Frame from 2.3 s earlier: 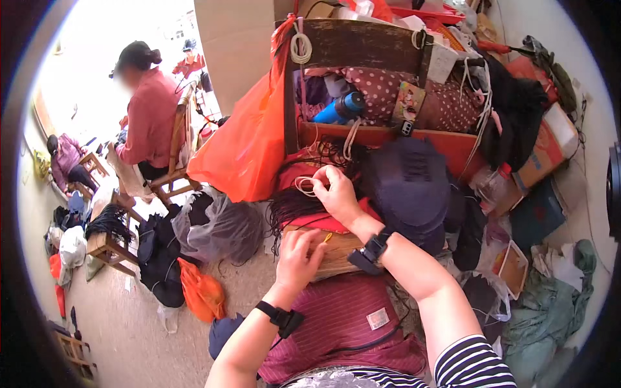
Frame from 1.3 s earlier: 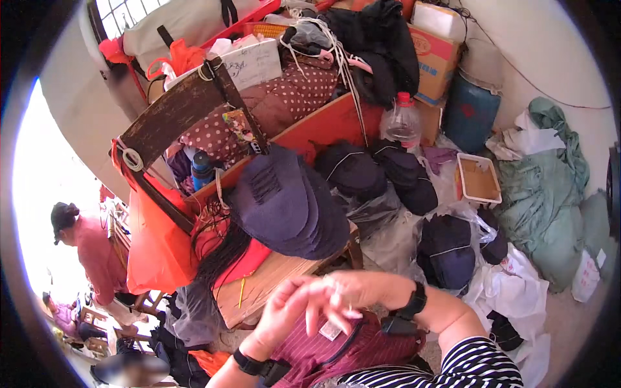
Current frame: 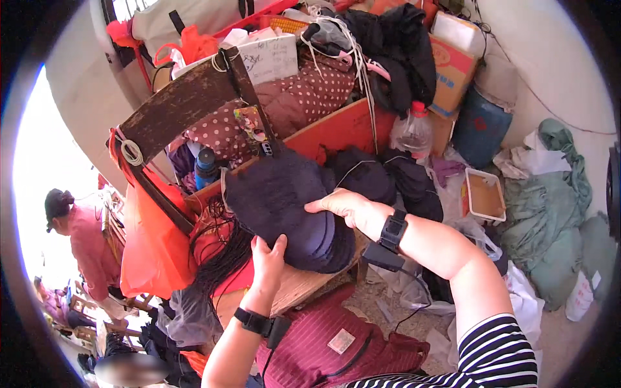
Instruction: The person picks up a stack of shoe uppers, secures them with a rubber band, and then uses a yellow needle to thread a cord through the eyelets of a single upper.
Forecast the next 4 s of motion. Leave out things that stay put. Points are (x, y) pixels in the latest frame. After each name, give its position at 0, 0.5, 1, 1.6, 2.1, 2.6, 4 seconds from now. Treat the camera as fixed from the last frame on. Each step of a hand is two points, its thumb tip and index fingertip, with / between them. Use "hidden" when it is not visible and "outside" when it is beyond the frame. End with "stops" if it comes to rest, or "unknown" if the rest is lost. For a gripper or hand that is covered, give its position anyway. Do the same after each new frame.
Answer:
stack of laced navy shoe uppers: (289, 209) (322, 230) (322, 367) outside (317, 383) (300, 364) (303, 381)
white rubber band: hidden hidden hidden (304, 349) (399, 348) (364, 333) (343, 343)
left hand: (282, 236)/(274, 229) (264, 301)/(228, 262) (243, 356)/(274, 347) (306, 381)/(294, 318) (297, 375)/(292, 345) (273, 342)/(266, 329) outside/(281, 352)
right hand: (302, 209)/(310, 211) (370, 220)/(357, 206) (342, 337)/(319, 335) (319, 372)/(305, 342) (370, 379)/(349, 337) (334, 334)/(328, 311) (313, 360)/(308, 311)

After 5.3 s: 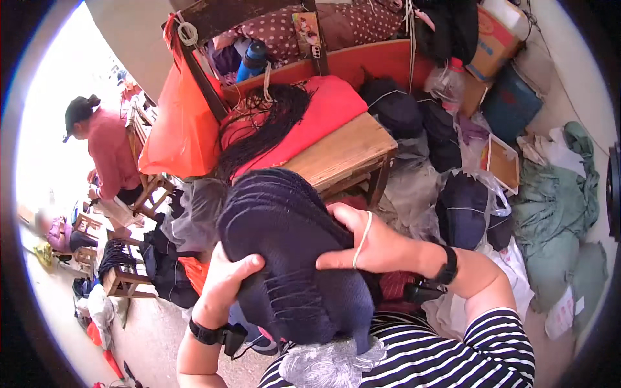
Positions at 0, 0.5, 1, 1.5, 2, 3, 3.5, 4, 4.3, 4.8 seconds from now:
stack of laced navy shoe uppers: (291, 260) (310, 274) (311, 278) (312, 280) (324, 298) (311, 287) (309, 288) (319, 276) (316, 277) (328, 272)
white rubber band: (362, 240) (352, 235) (351, 241) (350, 247) (329, 253) (286, 265) (283, 275) (297, 280) (298, 281) (321, 270)
left hand: (269, 263)/(267, 235) (286, 268)/(279, 243) (279, 271)/(276, 248) (250, 233)/(260, 223) (355, 265)/(356, 251) (249, 262)/(252, 235) (259, 263)/(251, 239) (268, 304)/(263, 288) (278, 318)/(264, 289) (274, 307)/(283, 253)
right hand: (322, 267)/(317, 223) (318, 260)/(310, 218) (320, 272)/(302, 229) (317, 271)/(303, 234) (320, 273)/(305, 243) (311, 270)/(307, 229) (319, 281)/(304, 235) (329, 268)/(322, 231) (332, 262)/(326, 228) (359, 260)/(349, 228)

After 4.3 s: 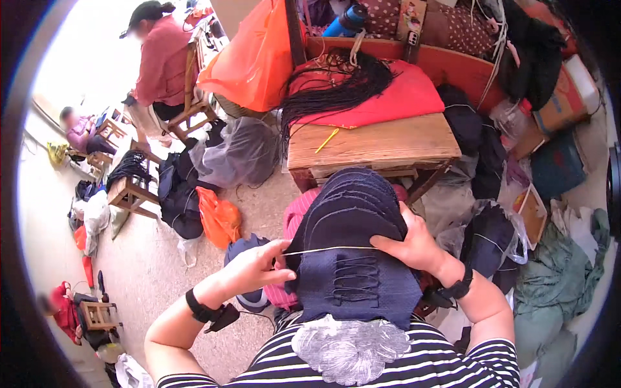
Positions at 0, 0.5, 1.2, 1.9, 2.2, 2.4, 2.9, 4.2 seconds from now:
stack of laced navy shoe uppers: (351, 250) (368, 250) (360, 256) (358, 244) (364, 233) (361, 234) (355, 241) (364, 246)
white rubber band: (330, 248) (361, 245) (355, 247) (350, 250) (331, 269) (329, 277) (354, 264) (362, 274)
left hand: (293, 280)/(288, 245) (305, 268)/(325, 215) (328, 276)/(320, 242) (328, 267)/(314, 238) (337, 265)/(317, 237) (333, 261)/(316, 231) (319, 255)/(315, 231) (319, 258)/(317, 234)
right hand: (374, 241)/(379, 206) (401, 249)/(400, 214) (395, 234)/(394, 209) (386, 278)/(403, 272) (349, 312)/(365, 299) (355, 328)/(371, 310) (413, 253)/(408, 257) (402, 220)/(398, 188)

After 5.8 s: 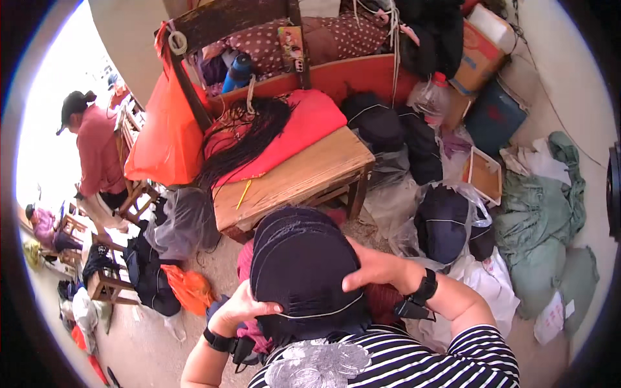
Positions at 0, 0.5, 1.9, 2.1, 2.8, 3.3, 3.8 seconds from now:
stack of laced navy shoe uppers: (306, 274) (299, 278) (512, 243) (514, 236) (483, 226) stops
white rubber band: (315, 315) (312, 316) (507, 256) (501, 252) (488, 214) hidden hidden
left hand: (283, 310)/(283, 278) (260, 314)/(264, 308) (314, 261)/(322, 256) (320, 259)/(323, 257) (313, 259)/(316, 258) (261, 282)/(269, 269) (206, 316)/(212, 317)
right hand: (341, 286)/(322, 239) (332, 302)/(318, 264) (505, 265)/(501, 258) (508, 255)/(504, 251) (459, 249)/(455, 248) (386, 289)/(381, 293) (334, 261)/(332, 259)

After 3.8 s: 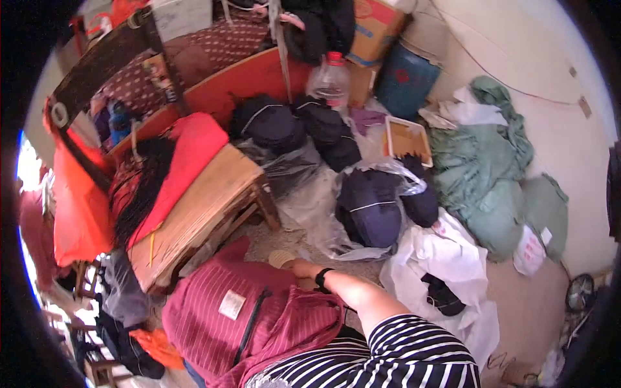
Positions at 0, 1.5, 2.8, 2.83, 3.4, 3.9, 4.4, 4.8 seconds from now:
left hand: (183, 362)/(188, 361) outside/(249, 387) outside outside outside stops
right hand: (282, 272)/(280, 270) (292, 258)/(298, 256) (307, 253)/(306, 248) stops

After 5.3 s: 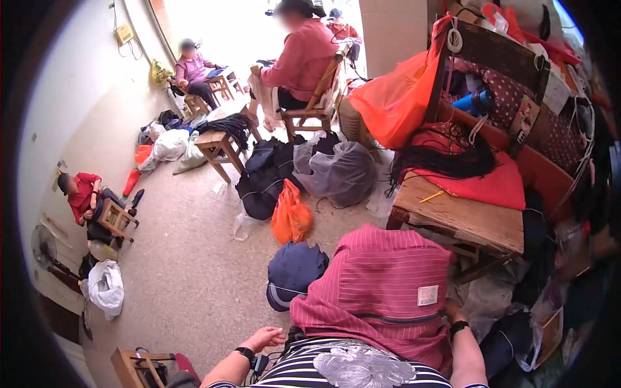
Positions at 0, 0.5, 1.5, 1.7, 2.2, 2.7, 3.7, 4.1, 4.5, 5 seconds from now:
left hand: (280, 329)/(282, 332) (282, 327)/(283, 330) (285, 328)/(289, 333) (286, 328)/(288, 332) (287, 328)/(289, 332) (291, 320)/(293, 322) (285, 302)/(283, 298) (290, 297)/(283, 296) (290, 287)/(281, 285) (287, 289)/(289, 297)
right hand: (434, 306)/(438, 306) (435, 307)/(436, 301) (442, 298)/(441, 291) (442, 298)/(442, 294) (443, 301)/(443, 297) (471, 312)/(465, 310) (464, 319)/(457, 323) (455, 322)/(448, 326) (442, 328)/(437, 331) (442, 324)/(439, 325)

